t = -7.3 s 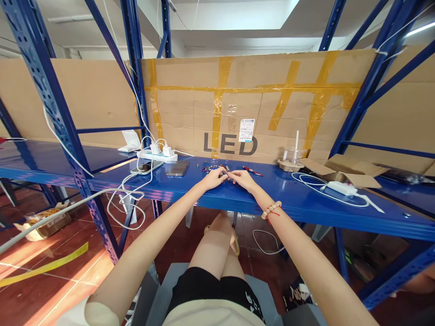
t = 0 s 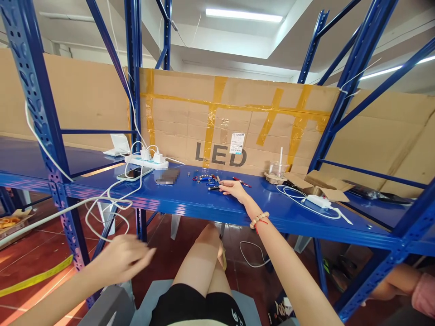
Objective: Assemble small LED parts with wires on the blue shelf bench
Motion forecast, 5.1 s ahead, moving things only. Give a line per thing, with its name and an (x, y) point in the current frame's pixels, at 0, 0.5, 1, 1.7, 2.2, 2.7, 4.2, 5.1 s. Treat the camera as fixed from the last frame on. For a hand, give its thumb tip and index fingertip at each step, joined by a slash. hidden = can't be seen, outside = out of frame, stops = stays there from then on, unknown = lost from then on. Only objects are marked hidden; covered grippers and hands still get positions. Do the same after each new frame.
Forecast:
small dark cylindrical part: (215, 186) (218, 184) (221, 182) (222, 181) (223, 182) (221, 182) (222, 183) (225, 182)
right hand: (219, 187)/(217, 183) (220, 184)/(220, 180) (221, 184)/(220, 180) (225, 180)/(223, 177) stops

